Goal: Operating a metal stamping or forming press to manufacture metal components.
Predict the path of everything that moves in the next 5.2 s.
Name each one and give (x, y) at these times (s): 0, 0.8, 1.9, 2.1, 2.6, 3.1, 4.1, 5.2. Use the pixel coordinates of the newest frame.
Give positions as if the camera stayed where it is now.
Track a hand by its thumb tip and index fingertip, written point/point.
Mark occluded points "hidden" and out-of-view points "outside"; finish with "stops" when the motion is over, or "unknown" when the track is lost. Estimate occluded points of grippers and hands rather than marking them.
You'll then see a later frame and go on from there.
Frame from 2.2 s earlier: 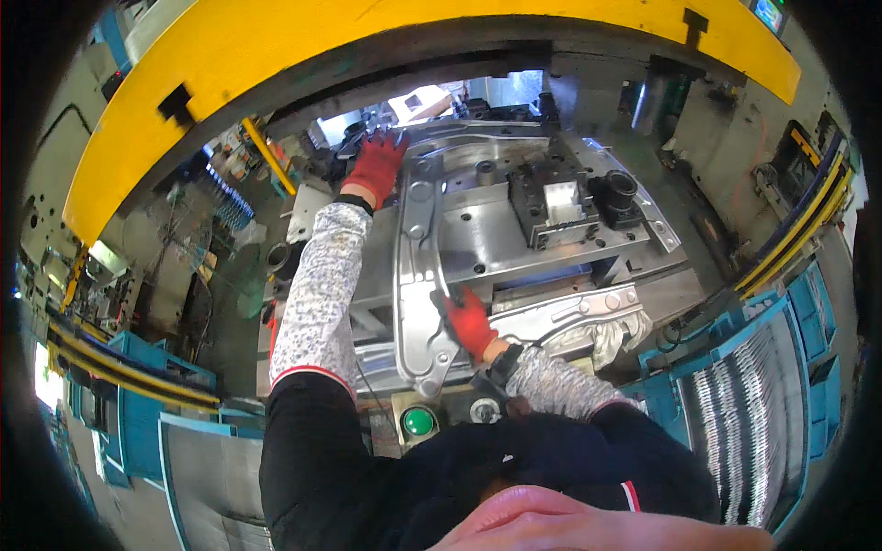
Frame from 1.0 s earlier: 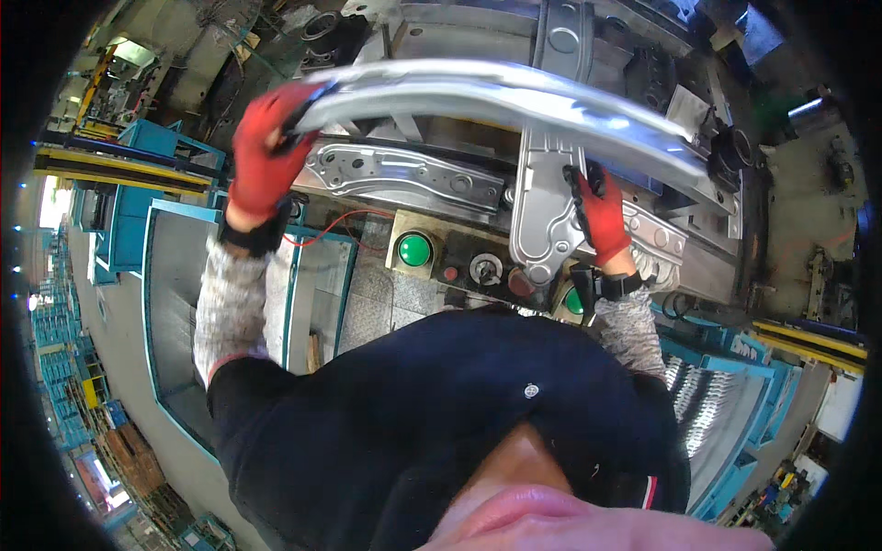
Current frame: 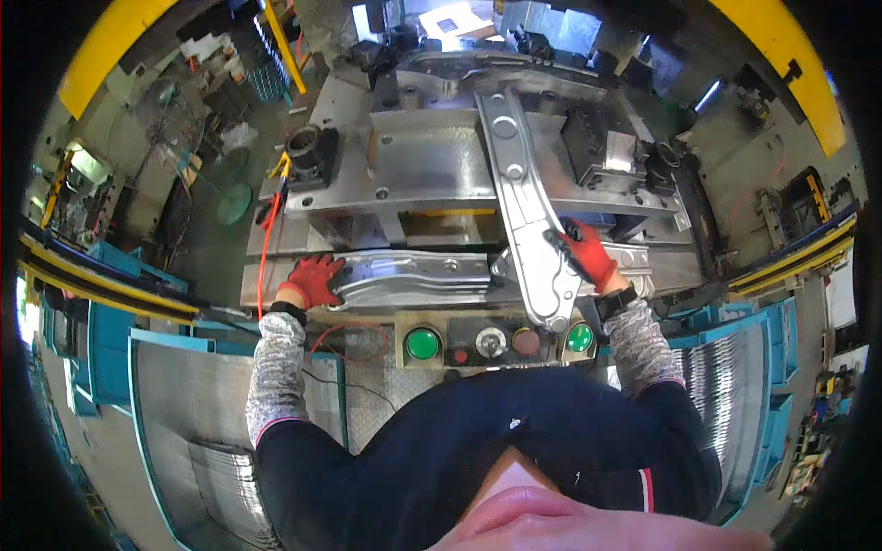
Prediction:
curved stamped steel panel: (526, 207) (504, 62) (492, 62) (497, 63) (501, 63) (498, 67) (537, 78) (537, 78)
left hand: (339, 303)/(341, 264) (406, 179)/(405, 146) (407, 184)/(404, 149) (405, 184)/(401, 151) (406, 184)/(403, 150) (405, 186)/(400, 153) (391, 344)/(377, 331) (411, 350)/(384, 327)
right hand: (553, 234)/(555, 225) (489, 108)/(504, 78) (441, 91)/(436, 59) (455, 93)/(449, 67) (450, 79)/(452, 54) (435, 88)/(444, 61) (585, 346)/(586, 334) (573, 349)/(577, 322)

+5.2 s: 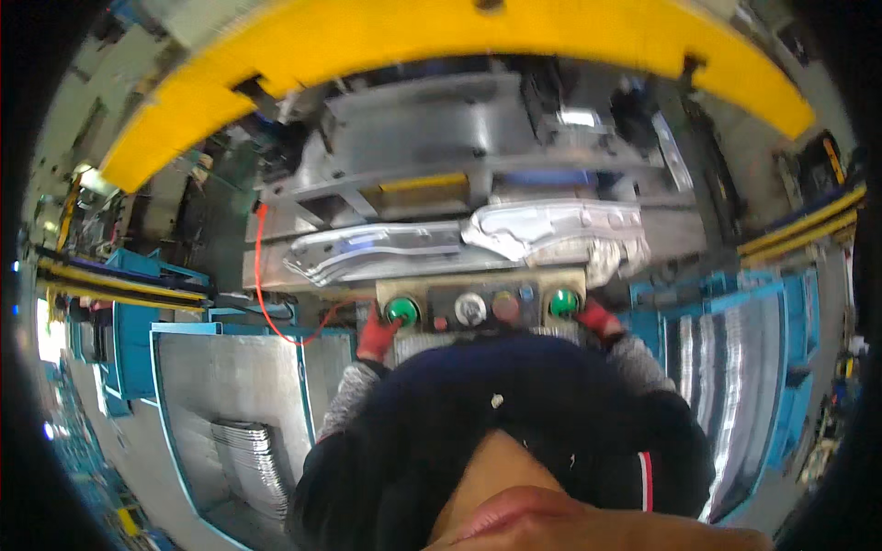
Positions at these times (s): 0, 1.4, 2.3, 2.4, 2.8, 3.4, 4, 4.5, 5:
curved stamped steel panel: (433, 41) (433, 41) (433, 41) (433, 41) (433, 41) (490, 20) outside outside (337, 160)
curved stamped steel panel: hidden (651, 247) (433, 177) (433, 178) (413, 151) (404, 145) (474, 195) (483, 208) (482, 212)
left hand: (398, 321)/(374, 301) (429, 286)/(433, 266) (387, 329)/(386, 314) (388, 327)/(387, 313) (372, 324)/(371, 305) (362, 42)/(400, 7) outside (323, 3)/outside (185, 248)/(186, 215)
right hand: (565, 316)/(571, 288) (653, 304)/(648, 292) (462, 184)/(472, 186) (458, 186)/(467, 184) (435, 179)/(439, 174) (422, 184)/(431, 178) (486, 229)/(488, 226) (495, 237)/(494, 228) (519, 235)/(523, 222)

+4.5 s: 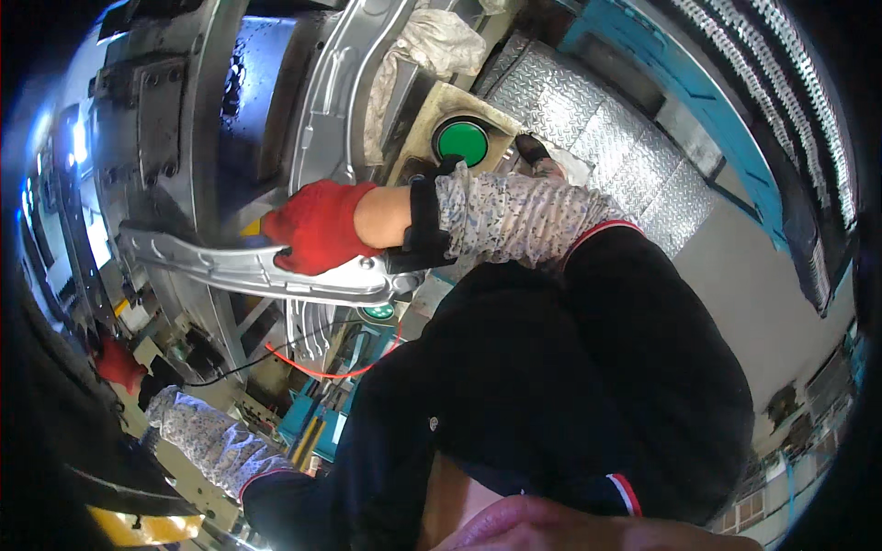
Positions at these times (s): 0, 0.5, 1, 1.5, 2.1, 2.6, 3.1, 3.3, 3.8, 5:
curved stamped steel panel: (72, 241) (201, 380) (282, 362) (309, 305) (289, 312) stops
curved stamped steel panel: (248, 269) (225, 317) (224, 284) (230, 262) (158, 286) (95, 236) (101, 228) (105, 229) (105, 245) (104, 239)
left hand: (99, 331)/(91, 330) (256, 465)/(236, 461) (313, 404)/(290, 394) (320, 344)/(299, 332) (324, 331)/(293, 327) (223, 297)/(194, 294) stops
right hand: (284, 265)/(288, 234) (292, 229)/(293, 189) (284, 199)/(290, 179) (300, 189)/(304, 172) (200, 210)/(197, 204) (134, 222)/(116, 199) (128, 210)/(117, 198) (109, 226)/(108, 197) (121, 250)/(111, 238) (126, 247)/(115, 229)

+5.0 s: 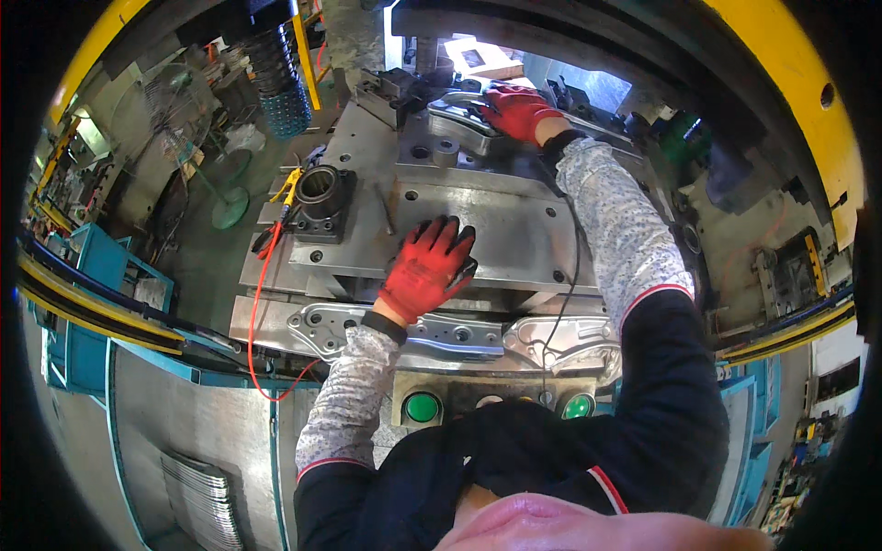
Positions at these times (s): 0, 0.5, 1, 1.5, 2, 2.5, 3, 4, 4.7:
curved stamped steel panel: (526, 113) (527, 120) (536, 121) (557, 130) (571, 161) stops
curved stamped steel panel: (568, 337) (568, 337) (568, 337) (568, 337) (568, 337) (568, 337) (568, 337) (568, 337) (602, 340)
left hand: (466, 273)/(473, 234) (468, 277)/(474, 234) (466, 275)/(474, 234) (458, 274)/(470, 238) (428, 300)/(435, 265) (385, 409)/(374, 393) (404, 405)/(390, 389) (421, 396)/(403, 369) (530, 329)/(514, 312)
right hand: (479, 115)/(486, 97) (460, 111)/(463, 89) (466, 113)/(469, 92) (458, 128)/(464, 106) (647, 375)/(651, 360) (596, 402)/(597, 391) (570, 401)/(575, 388) (586, 392)/(593, 377) (563, 361)/(554, 350)

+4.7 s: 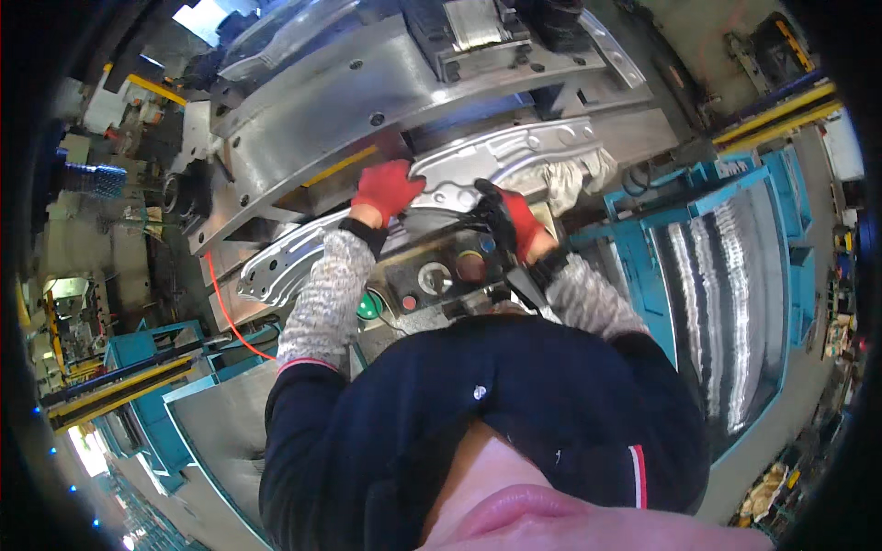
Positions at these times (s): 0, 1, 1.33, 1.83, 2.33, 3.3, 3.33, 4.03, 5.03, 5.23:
curved stamped steel panel: (289, 37) (289, 37) (289, 37) (289, 37) (289, 37) (289, 37) (289, 37) outside (278, 82) (256, 216)
curved stamped steel panel: (493, 158) (398, 125) (378, 130) (368, 121) (356, 119) (325, 150) (328, 147) (308, 149) (445, 149) (448, 135)
left hand: (427, 180)/(410, 170) (251, 159)/(232, 161) (239, 163)/(236, 163) (233, 177)/(230, 170) (242, 177)/(234, 166) (282, 171)/(283, 160) (280, 170)/(278, 160) (301, 11)/outside (210, 162)/(208, 118) (214, 294)/(201, 251)
right hand: (488, 198)/(476, 189) (427, 127)/(435, 125) (388, 118)/(408, 120) (385, 105)/(400, 106) (385, 135)/(390, 129) (362, 170)/(364, 154) (364, 169)/(366, 153) (349, 178)/(352, 158) (490, 171)/(485, 148) (495, 165)/(487, 145)

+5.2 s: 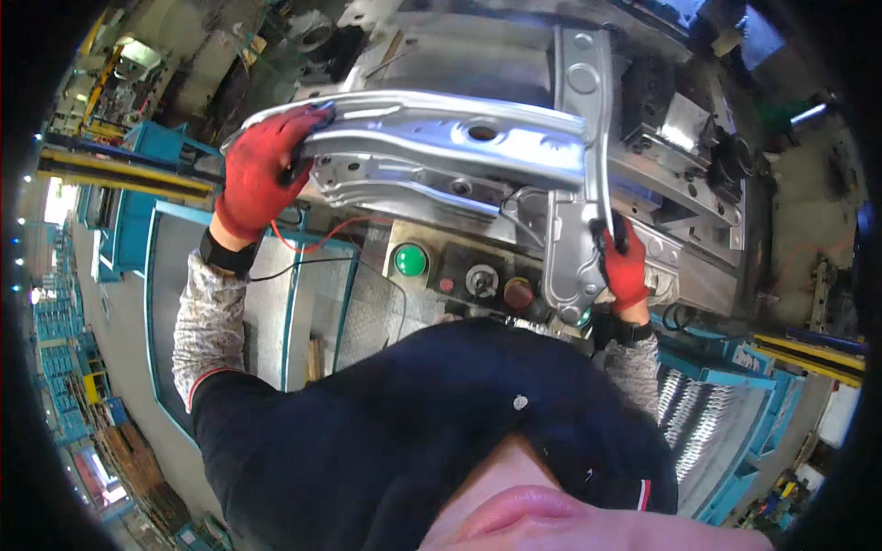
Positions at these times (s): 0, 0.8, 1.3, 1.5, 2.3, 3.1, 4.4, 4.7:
curved stamped steel panel: (413, 127) (409, 173) (418, 170) stops
curved stamped steel panel: (582, 179) (592, 172) (584, 166) (577, 162) (577, 157) (577, 161) (533, 173) (534, 169)
air blow gun with red hose: (305, 61) (305, 61) (334, 26) (346, 13) outside outside outside outside
left hand: (299, 159)/(323, 112) (378, 190)/(387, 156) (403, 101)/(395, 62) (391, 137)/(402, 92) outside outside outside outside
right hand: (603, 233)/(609, 213) (609, 235)/(615, 218) (601, 235)/(609, 214) (598, 235)/(607, 214) (594, 238)/(605, 214) (592, 245)/(605, 216) (571, 261)/(582, 230) (572, 257)/(581, 228)

